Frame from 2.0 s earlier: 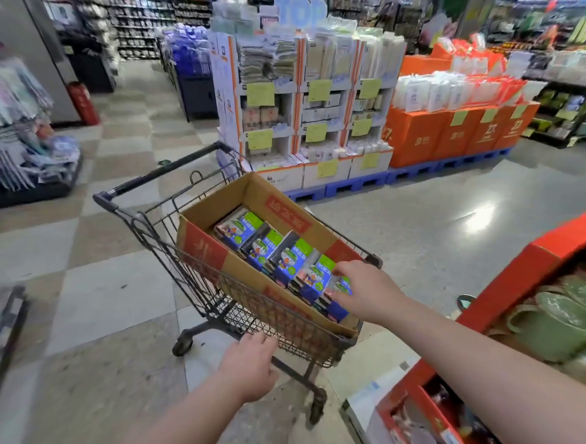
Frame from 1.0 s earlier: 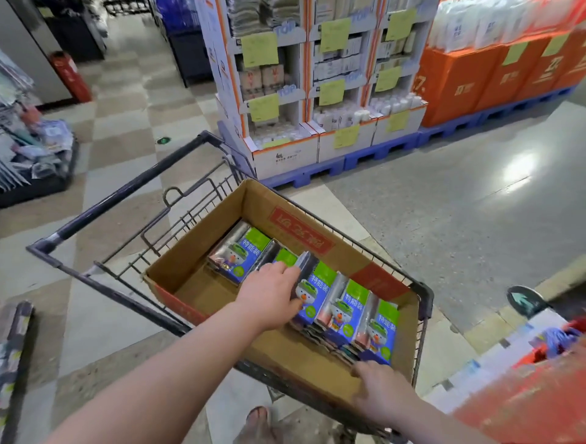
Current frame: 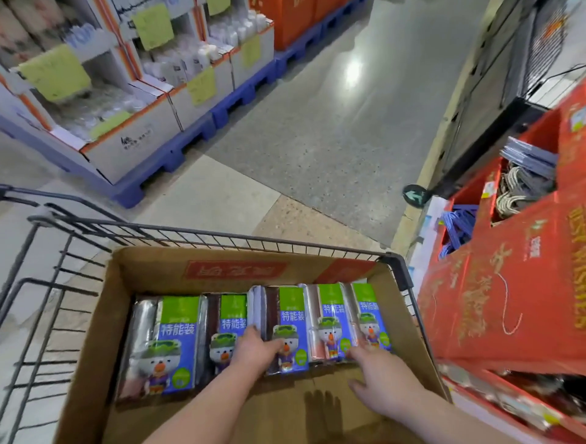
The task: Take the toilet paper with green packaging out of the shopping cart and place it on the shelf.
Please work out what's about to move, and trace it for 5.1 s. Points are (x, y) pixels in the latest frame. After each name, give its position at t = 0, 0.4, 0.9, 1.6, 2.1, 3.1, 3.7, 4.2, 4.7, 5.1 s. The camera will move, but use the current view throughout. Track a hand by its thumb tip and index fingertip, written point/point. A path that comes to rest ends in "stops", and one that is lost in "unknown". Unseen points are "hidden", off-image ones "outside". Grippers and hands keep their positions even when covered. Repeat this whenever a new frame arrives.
green and blue pack of dark rolls: (287, 328) (293, 332) (334, 345) (388, 373) (411, 378) outside hidden hidden outside outside
green and blue pack of silver-pink rolls: (330, 320) (330, 320) (330, 320) (324, 321) (342, 341) outside outside outside outside outside
left hand: (285, 342)/(259, 331) (286, 336)/(271, 336) (304, 333)/(299, 341) (329, 325)/(308, 323) (340, 340)/(334, 337) outside outside outside outside outside
right hand: (346, 377)/(343, 348) (338, 367)/(339, 346) (337, 350)/(343, 340) (392, 380)/(403, 377) (419, 386)/(428, 380) outside unknown

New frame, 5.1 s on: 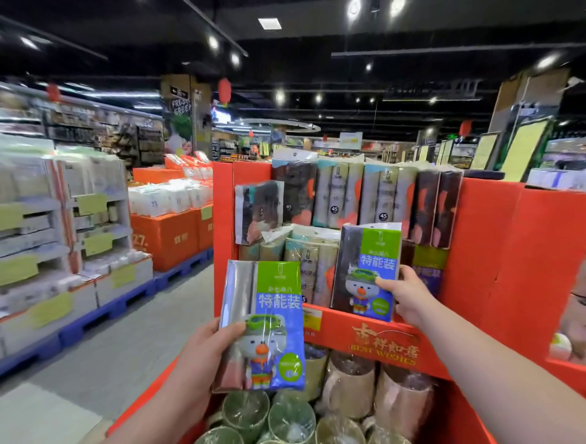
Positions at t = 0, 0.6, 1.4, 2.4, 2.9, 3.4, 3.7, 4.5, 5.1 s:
green and blue pack of dark rolls: (366, 272) (367, 285) (366, 283) (366, 283) (366, 283) (366, 283) (366, 283) (366, 283) hidden
green and blue pack of silver-pink rolls: (262, 326) (287, 324) (430, 267) (424, 288) (425, 290) (426, 287) (426, 287) (426, 287) hidden
left hand: (249, 326)/(259, 328) (273, 323)/(279, 321) (381, 288)/(369, 278) (341, 307)/(342, 310) (341, 307)/(342, 311) (340, 327)/(342, 305) (326, 378)/(327, 349) outside outside
right hand: (373, 285)/(383, 274) (375, 304)/(401, 291) (431, 246)/(425, 220) (423, 276)/(429, 249) (434, 252)/(426, 243) (435, 285)/(436, 272) (406, 352)/(410, 334) outside outside

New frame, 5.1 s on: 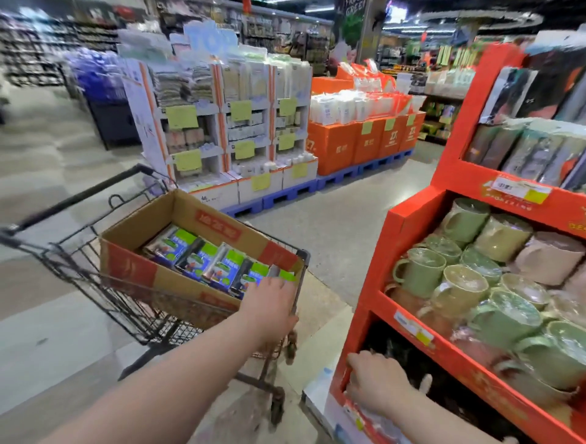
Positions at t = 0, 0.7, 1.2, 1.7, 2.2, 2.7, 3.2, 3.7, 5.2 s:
green and blue pack of silver-pink rolls: (282, 278) (282, 278) (282, 278) (282, 278) (271, 281) (271, 286) (256, 276) (264, 269) outside
green and blue pack of silver-pink rolls: (224, 266) (224, 266) (224, 266) (224, 266) (225, 268) (224, 269) (214, 270) (222, 258) (533, 296)
left hand: (298, 311)/(291, 284) (188, 314)/(191, 294) (199, 273)/(201, 258) (221, 263)/(219, 255) (221, 267)/(208, 261) (224, 268)/(214, 268) (215, 268)/(208, 267) (220, 250)/(216, 252) (524, 281)/(524, 281)
right hand: (347, 376)/(350, 364) (234, 276)/(241, 266) (251, 261)/(257, 256) (271, 281)/(278, 279) (261, 293)/(277, 288) (270, 288)/(278, 294) (259, 281)/(265, 277) (269, 270)/(277, 270) outside

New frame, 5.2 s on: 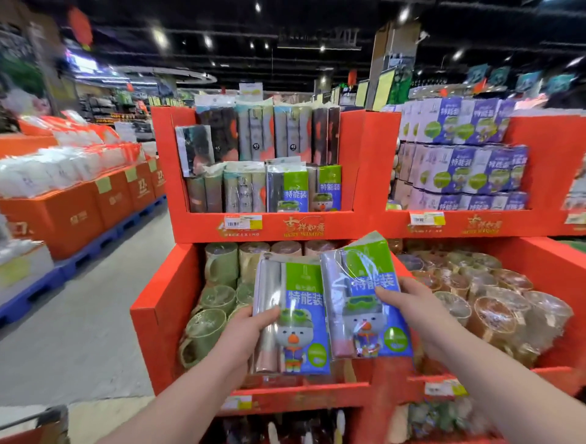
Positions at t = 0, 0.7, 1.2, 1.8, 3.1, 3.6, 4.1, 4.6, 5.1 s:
green and blue pack of silver-pink rolls: (366, 300) (323, 165) (322, 185) (326, 185) (325, 181) hidden hidden hidden hidden
green and blue pack of silver-pink rolls: (292, 316) (263, 219) (262, 208) (267, 201) (285, 190) (330, 178) (330, 187) (329, 195) (331, 189)
left hand: (280, 312)/(280, 309) (252, 215)/(258, 215) (253, 201)/(255, 203) (259, 196)/(260, 196) (277, 187)/(279, 186) (297, 206)/(285, 190) (284, 221)/(281, 203) (284, 221)/(280, 204) (275, 244)/(275, 225)
right hand: (373, 293)/(373, 288) (333, 165)/(349, 160) (326, 181)/(348, 155) (332, 188)/(329, 169) (295, 137)/(296, 149) (319, 160)/(319, 150) (324, 175)/(325, 161) (326, 188)/(326, 170) (306, 210)/(308, 198)

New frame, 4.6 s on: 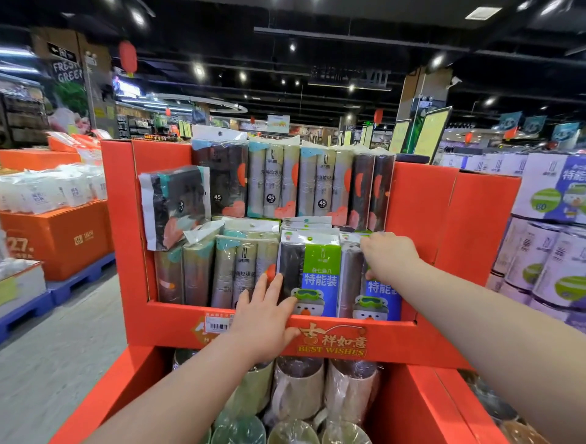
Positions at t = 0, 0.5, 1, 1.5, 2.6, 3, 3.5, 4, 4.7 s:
left hand: (299, 325)/(295, 291) (279, 374)/(284, 332) outside/(248, 379) outside unknown
right hand: (368, 272)/(368, 244) (338, 323)/(341, 297) outside outside unknown

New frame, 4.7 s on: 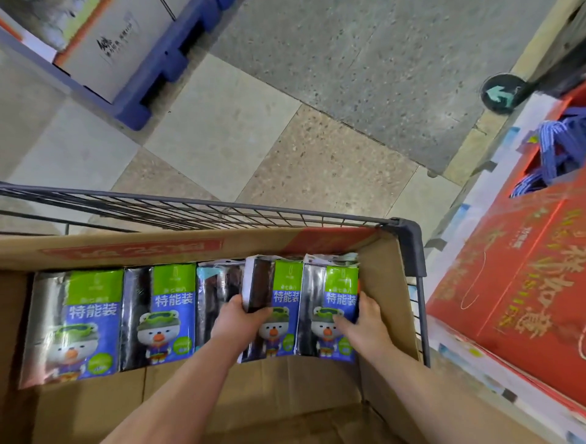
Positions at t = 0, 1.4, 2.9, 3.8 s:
green and blue pack of dark rolls: (330, 309) outside hidden hidden
green and blue pack of dark rolls: (272, 307) outside hidden hidden
left hand: (270, 309)/(257, 309) outside unknown
right hand: (334, 318)/(347, 296) outside unknown

